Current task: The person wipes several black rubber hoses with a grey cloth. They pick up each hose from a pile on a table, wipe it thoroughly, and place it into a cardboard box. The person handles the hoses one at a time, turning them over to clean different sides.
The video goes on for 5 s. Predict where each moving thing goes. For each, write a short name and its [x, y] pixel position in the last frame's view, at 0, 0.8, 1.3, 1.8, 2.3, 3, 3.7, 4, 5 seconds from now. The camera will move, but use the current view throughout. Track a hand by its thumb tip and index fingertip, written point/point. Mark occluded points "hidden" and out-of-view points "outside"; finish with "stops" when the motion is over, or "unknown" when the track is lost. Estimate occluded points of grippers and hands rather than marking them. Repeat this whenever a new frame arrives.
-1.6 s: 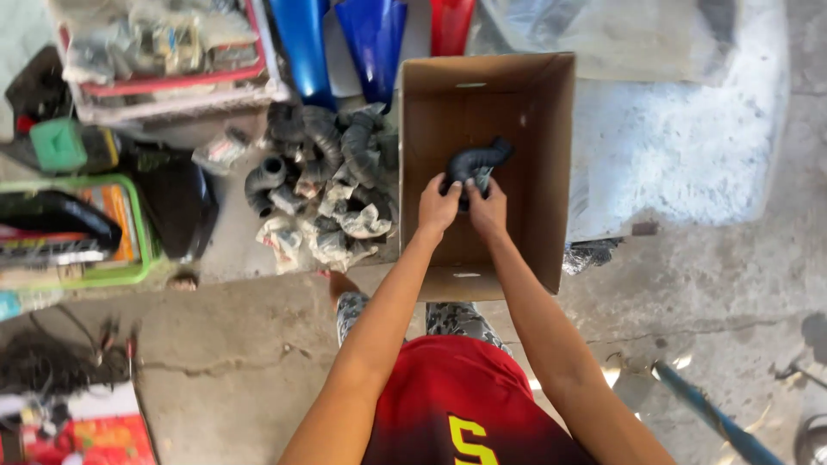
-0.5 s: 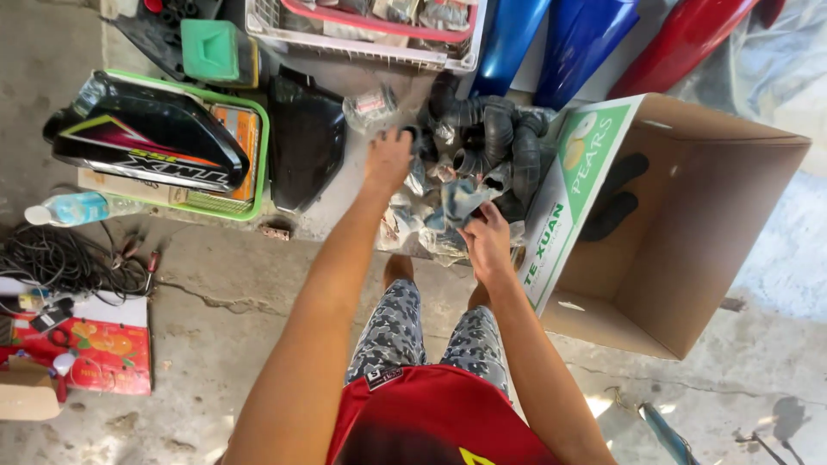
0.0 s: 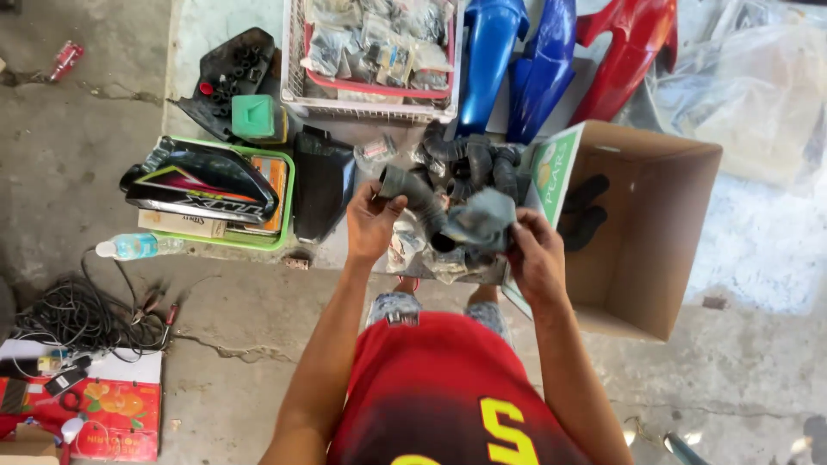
black ribbed rubber hose: [417, 198] [505, 284] [497, 298] [499, 298] [533, 325] [539, 340] [515, 324] [507, 294] [545, 313]
grey cloth: [482, 220] [529, 242] [520, 235] [505, 277] [536, 284] [532, 284] [516, 293] [538, 229] [560, 252]
left hand: [410, 196]/[393, 193] [546, 291]/[515, 244] [541, 294]/[516, 260] [505, 298]/[497, 259] [530, 337]/[533, 274] [502, 339]/[515, 284] [500, 335]/[501, 274] [534, 307]/[519, 257] [550, 325]/[555, 274]
right hand: [518, 227]/[516, 216] [481, 276]/[496, 256] [479, 270]/[493, 232] [495, 287]/[502, 258] [558, 305]/[531, 264] [510, 280]/[524, 273] [508, 306]/[509, 283] [479, 270]/[511, 220] [509, 277]/[530, 237]

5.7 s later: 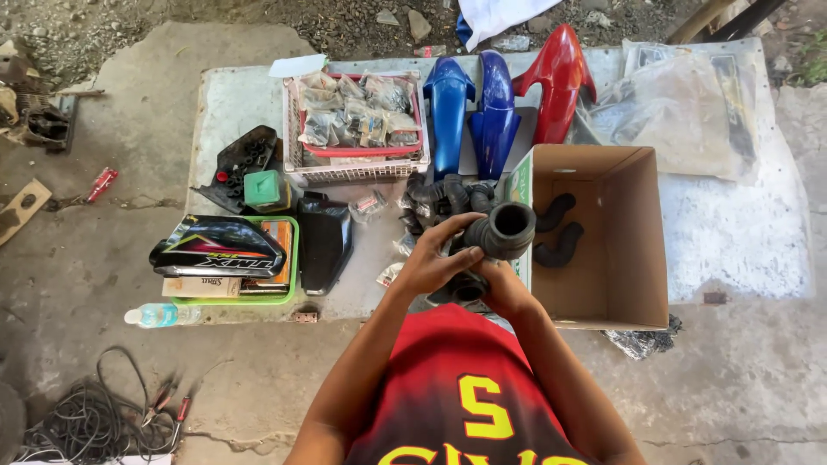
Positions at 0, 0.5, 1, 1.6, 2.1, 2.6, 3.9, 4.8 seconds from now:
black ribbed rubber hose: [487, 236] [446, 225] [466, 226] [474, 236] [477, 253] [480, 222] [472, 215] [473, 211]
grey cloth: [470, 262] [511, 245] [540, 210] [516, 206] [519, 221] [513, 193] [498, 206] [482, 203]
left hand: [484, 253]/[485, 215] [444, 233]/[435, 209] [467, 240]/[454, 214] [491, 264]/[478, 224] [496, 265]/[495, 250] [494, 239]/[471, 198] [487, 238]/[456, 204] [487, 231]/[448, 194]
right hand: [462, 257]/[455, 257] [527, 222]/[514, 225] [536, 207]/[510, 175] [481, 206]/[500, 200] [492, 239]/[498, 184] [487, 186]/[514, 180] [510, 193]/[509, 189] [485, 201]/[494, 189]

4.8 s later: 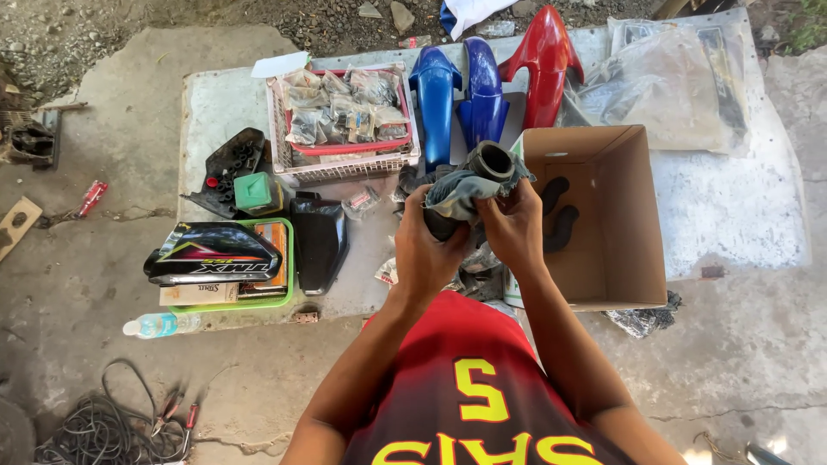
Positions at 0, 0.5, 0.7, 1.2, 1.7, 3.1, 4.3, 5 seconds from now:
black ribbed rubber hose: [461, 198] [475, 192] [463, 205] [453, 196] [456, 196] [468, 202] [474, 220] [478, 238]
grey cloth: [470, 189] [471, 208] [496, 230] [525, 205] [497, 211] [524, 184] [482, 239] [504, 241]
left hand: [477, 217]/[435, 182] [485, 235]/[437, 184] [478, 234]/[454, 194] [472, 227]/[446, 187] [471, 230]/[441, 187] [482, 239]/[458, 199] [479, 259]/[475, 224] [483, 274]/[489, 242]
right hand: [473, 187]/[482, 173] [494, 197]/[494, 180] [505, 209]/[500, 192] [549, 185]/[532, 204] [502, 187]/[502, 197] [533, 168]/[515, 154] [459, 218]/[476, 185] [489, 244]/[492, 162]

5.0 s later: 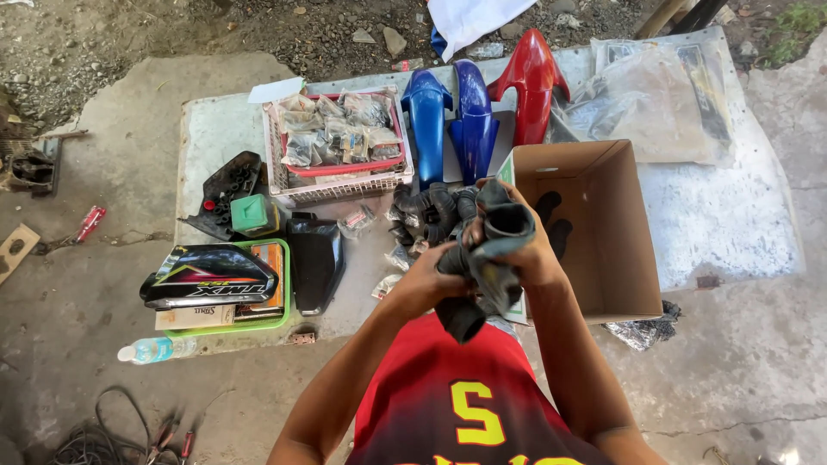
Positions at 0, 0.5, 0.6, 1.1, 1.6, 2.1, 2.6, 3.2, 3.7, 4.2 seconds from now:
black ribbed rubber hose: [470, 254] [474, 242] [475, 247] [484, 233] [494, 238] [457, 239] [449, 240] [471, 223] [468, 218] [457, 224]
grey cloth: [495, 256] [494, 233] [497, 240] [507, 222] [533, 219] [502, 229] [485, 236] [503, 211] [509, 215] [492, 212]
left hand: [476, 289]/[481, 258] [484, 265]/[464, 224] [493, 277]/[480, 238] [487, 258]/[472, 217] [509, 251]/[488, 236] [476, 257]/[459, 247] [461, 248]/[458, 245] [489, 248]/[453, 215] [485, 236]/[475, 228] [445, 227]/[449, 239]
right hand: [480, 260]/[480, 181] [479, 216]/[502, 186] [475, 230]/[494, 192] [497, 209]/[508, 189] [519, 205]/[541, 185] [494, 224]/[510, 191] [473, 233]/[503, 193] [504, 172]/[499, 182] [493, 209]/[502, 195] [486, 217]/[473, 201]

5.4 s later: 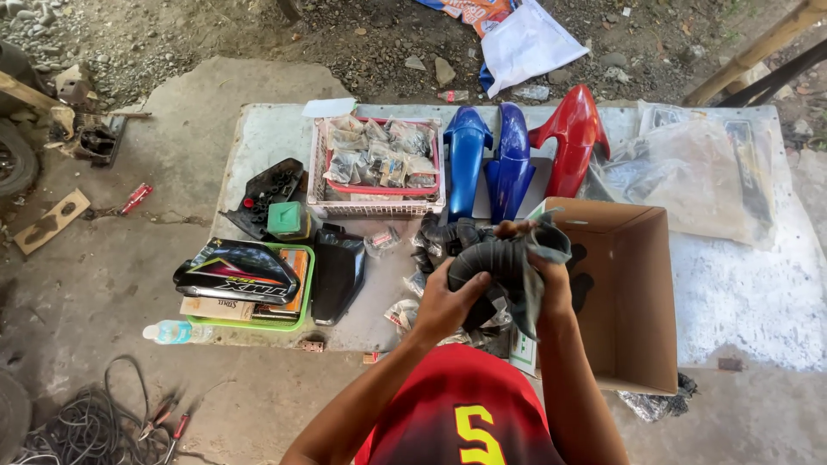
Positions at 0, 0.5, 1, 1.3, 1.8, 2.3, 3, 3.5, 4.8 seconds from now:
black ribbed rubber hose: [491, 258] [484, 264] [479, 264] [484, 284] [480, 263] [456, 264] [442, 263] [470, 283] [444, 250]
grey cloth: [534, 267] [523, 241] [528, 253] [534, 284] [526, 256] [497, 257] [500, 253] [496, 286] [482, 253]
left hand: [501, 277]/[488, 271] [493, 292]/[467, 253] [486, 274]/[480, 272] [464, 274]/[471, 292] [489, 288]/[461, 244] [469, 279]/[451, 245] [454, 263]/[446, 254] [471, 301]/[478, 260] [454, 260]/[432, 241]
right hand: [515, 249]/[517, 231] [515, 227]/[526, 231] [519, 237]/[536, 227] [503, 284]/[527, 266] [536, 223]/[519, 224] [495, 249]/[454, 234] [484, 276]/[474, 244] [482, 307]/[479, 277] [470, 304]/[485, 260]

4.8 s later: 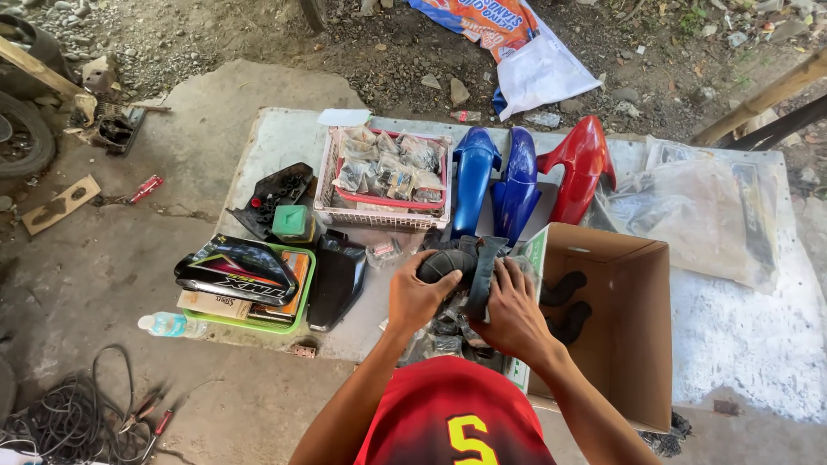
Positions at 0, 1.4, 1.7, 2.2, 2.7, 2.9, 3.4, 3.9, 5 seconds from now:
black ribbed rubber hose: [451, 264] [440, 256] [465, 267] [455, 267] [464, 268] [467, 266] [461, 256] [473, 264] [472, 283]
grey cloth: [488, 270] [488, 269] [504, 279] [499, 277] [512, 269] [515, 275] [504, 265] [524, 257] [512, 266]
left hand: [461, 275]/[440, 255] [458, 270]/[437, 242] [481, 293]/[456, 250] [466, 279]/[445, 255] [471, 284]/[455, 259] [455, 268]/[451, 262] [465, 279]/[438, 251] [477, 285]/[462, 256] [477, 282]/[476, 279]
right hand: [473, 320]/[491, 277] [540, 273]/[510, 247] [506, 262]/[502, 257] [497, 265]/[513, 297] [515, 254]/[535, 291] [527, 254]/[531, 291] [505, 255]/[501, 252] [521, 245]/[522, 258] [513, 262]/[519, 258]

